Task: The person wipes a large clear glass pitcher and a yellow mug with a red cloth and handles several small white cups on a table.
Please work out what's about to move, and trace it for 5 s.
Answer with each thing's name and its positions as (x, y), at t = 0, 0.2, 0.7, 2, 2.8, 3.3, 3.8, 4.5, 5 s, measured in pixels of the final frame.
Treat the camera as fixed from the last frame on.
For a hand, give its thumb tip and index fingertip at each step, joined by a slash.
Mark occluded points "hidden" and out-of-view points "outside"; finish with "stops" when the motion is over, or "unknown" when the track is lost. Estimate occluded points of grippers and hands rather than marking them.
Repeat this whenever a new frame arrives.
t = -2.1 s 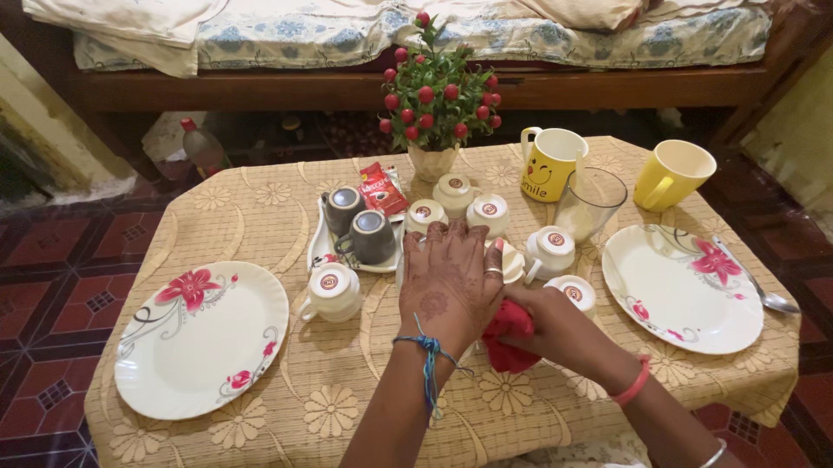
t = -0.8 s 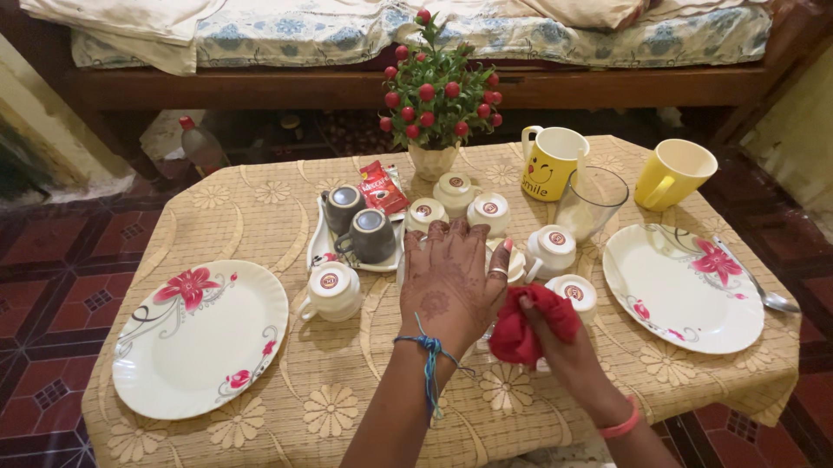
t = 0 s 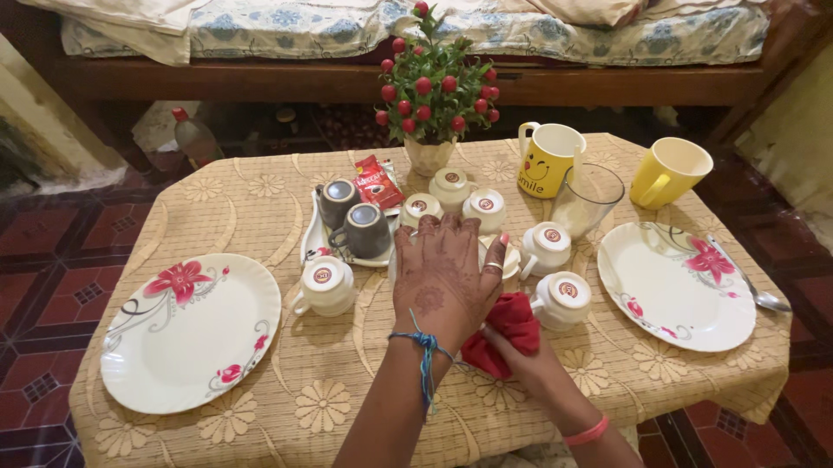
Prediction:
red cloth: (505, 333) (502, 334) (505, 335) (539, 309) (525, 374) (513, 327) (525, 342) (530, 340) (522, 346)
left hand: (494, 270)/(488, 225) (496, 266)/(480, 220) (494, 271)/(502, 236) (502, 259)/(480, 220) (502, 259)/(475, 223) (500, 258)/(474, 219) (502, 259)/(475, 221) (510, 257)/(483, 222) (509, 256)/(478, 219)
right hand: (486, 328)/(485, 315) (481, 330)/(481, 318) (484, 332)/(492, 326) (516, 313)/(521, 286) (498, 361)/(500, 346) (498, 336)/(499, 305) (514, 338)/(517, 331) (518, 350)/(523, 313) (530, 314)/(517, 312)

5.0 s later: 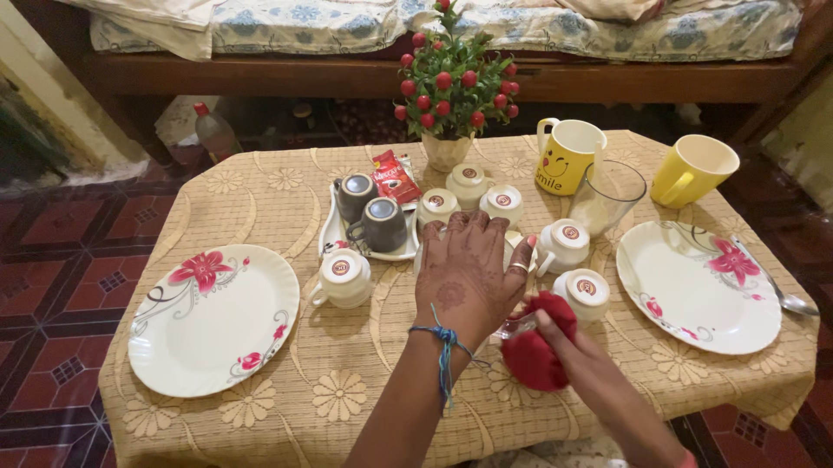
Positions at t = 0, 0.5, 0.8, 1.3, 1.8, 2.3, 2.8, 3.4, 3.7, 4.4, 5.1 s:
red cloth: (538, 344) (524, 301) (497, 340) (519, 286) (464, 254) (455, 259) (432, 233) (532, 262) (543, 229) (520, 302) (490, 310)
large clear glass pitcher: (469, 296) (466, 292) (460, 293) (460, 285) (454, 301) (446, 299) (449, 308) (481, 294) (495, 275) (483, 276) (444, 286)
left hand: (526, 253)/(495, 216) (519, 266)/(533, 208) (518, 239)/(474, 181) (503, 253)/(476, 186) (427, 213)/(429, 190) (392, 211)/(408, 190) (392, 211)/(412, 191) (476, 266)/(461, 229) (549, 261)/(514, 208) (526, 269)/(472, 202) (454, 291)/(419, 226)
right hand: (546, 312)/(532, 310) (528, 297)/(511, 278) (494, 324)/(480, 308) (519, 291)/(512, 260) (456, 276)/(451, 226) (458, 322)/(442, 257) (429, 248)/(431, 229) (545, 281)/(530, 266) (557, 247)/(532, 235) (511, 317)/(508, 287) (479, 323)/(494, 275)

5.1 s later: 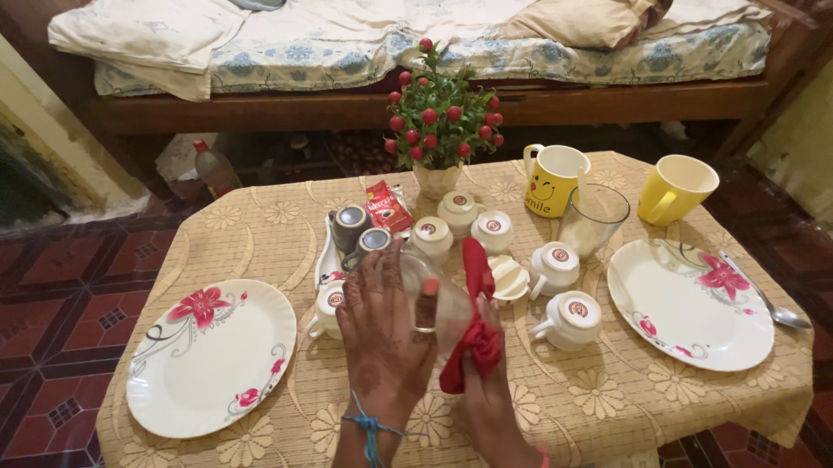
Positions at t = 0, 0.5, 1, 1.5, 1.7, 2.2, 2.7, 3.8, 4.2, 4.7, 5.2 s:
red cloth: (476, 331) (484, 322) (472, 279) (486, 314) (471, 294) (489, 320) (443, 266) (489, 234) (395, 284) (433, 231) (471, 319)
large clear glass pitcher: (429, 309) (431, 313) (438, 327) (426, 319) (420, 321) (428, 322) (451, 284) (443, 296) (434, 316) (441, 299) (440, 299)
left hand: (441, 314)/(403, 253) (445, 291)/(399, 238) (491, 311)/(432, 248) (468, 314)/(453, 247) (474, 287)/(411, 231) (447, 303)/(401, 263) (476, 341)/(408, 296) (482, 332)/(387, 259) (481, 300)/(356, 256) (485, 312)/(395, 240) (488, 322)/(393, 249)
right hand: (467, 345)/(479, 296) (486, 332)/(485, 311) (469, 280)/(457, 281) (483, 307)/(468, 303) (472, 311)/(454, 285) (482, 300)/(469, 302) (454, 298)/(429, 242) (459, 231)/(467, 220) (405, 309)/(394, 272) (455, 247)/(426, 242) (472, 294)/(480, 306)

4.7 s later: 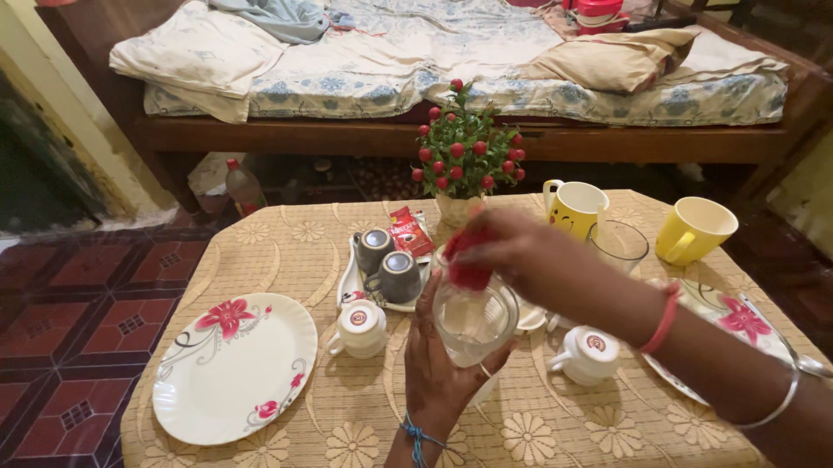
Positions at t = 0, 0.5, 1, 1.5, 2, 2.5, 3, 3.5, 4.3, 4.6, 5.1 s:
red cloth: (469, 260) (502, 345) (455, 310) (452, 266) (489, 337) (531, 227) (511, 256) (526, 318) (516, 337) (514, 341) (515, 294)
large clear glass pitcher: (474, 325) (472, 325) (468, 337) (476, 328) (471, 325) (471, 327) (466, 317) (465, 349) stops
left hand: (515, 340)/(432, 266) (517, 350)/(428, 274) (515, 339)/(420, 275) (522, 342)/(425, 273) (523, 345)/(422, 270) (500, 361)/(453, 259) (548, 279)/(491, 230) (521, 295)/(507, 247) (510, 309)/(504, 261) (509, 307)/(503, 259) (491, 302)/(504, 256)
right hand: (489, 276)/(461, 270) (504, 322)/(510, 334) (455, 328)/(444, 301) (479, 312)/(464, 304) (501, 325)/(495, 322) (553, 206)/(534, 203) (500, 253)/(494, 230) (521, 282)/(495, 295) (518, 290)/(498, 311) (517, 296)/(502, 316) (515, 279)/(510, 276)

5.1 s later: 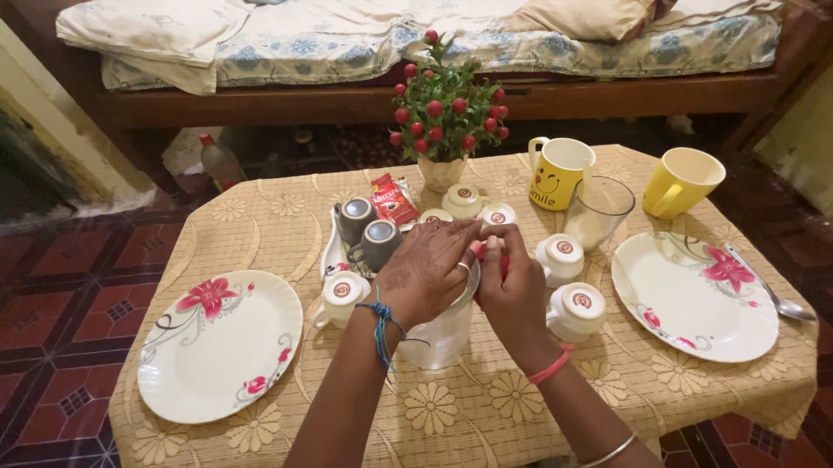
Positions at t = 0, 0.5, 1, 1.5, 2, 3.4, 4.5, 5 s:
red cloth: (489, 257) (496, 301) (499, 264) (499, 322) (491, 280) (492, 280) (534, 297) (488, 276)
right hand: (489, 242)/(484, 239) (500, 257)/(486, 268) (482, 243)/(473, 257) (504, 270)/(494, 283) (494, 243)/(479, 268) (503, 245)/(482, 259) (534, 271)/(532, 273) (478, 240)/(471, 267)

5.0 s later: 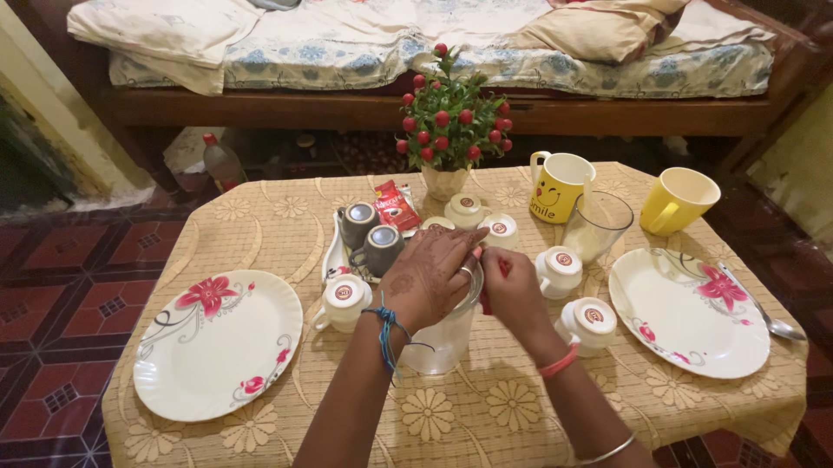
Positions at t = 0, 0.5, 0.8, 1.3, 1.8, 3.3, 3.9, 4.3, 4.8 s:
red cloth: (492, 283) (497, 293) (498, 305) (505, 335) (497, 284) (471, 321) (467, 360) (439, 269) (461, 313)
large clear glass pitcher: (437, 325) (437, 328) (437, 328) (437, 327) (436, 326) (419, 316) (410, 306) (410, 296) (416, 307)
left hand: (468, 269)/(483, 226) (471, 265)/(484, 231) (469, 264)/(482, 229) (469, 264)/(483, 229) (469, 271)/(481, 229) (453, 283)/(444, 245) (433, 289)/(412, 243) (423, 219)/(363, 168) (452, 235)/(386, 191)
right hand: (484, 248)/(476, 274) (518, 275)/(493, 285) (506, 266)/(485, 273) (510, 295)/(501, 310) (488, 259)/(482, 278) (478, 322)/(471, 304) (486, 360)/(475, 317) (424, 278)/(419, 243) (458, 306)/(453, 268)

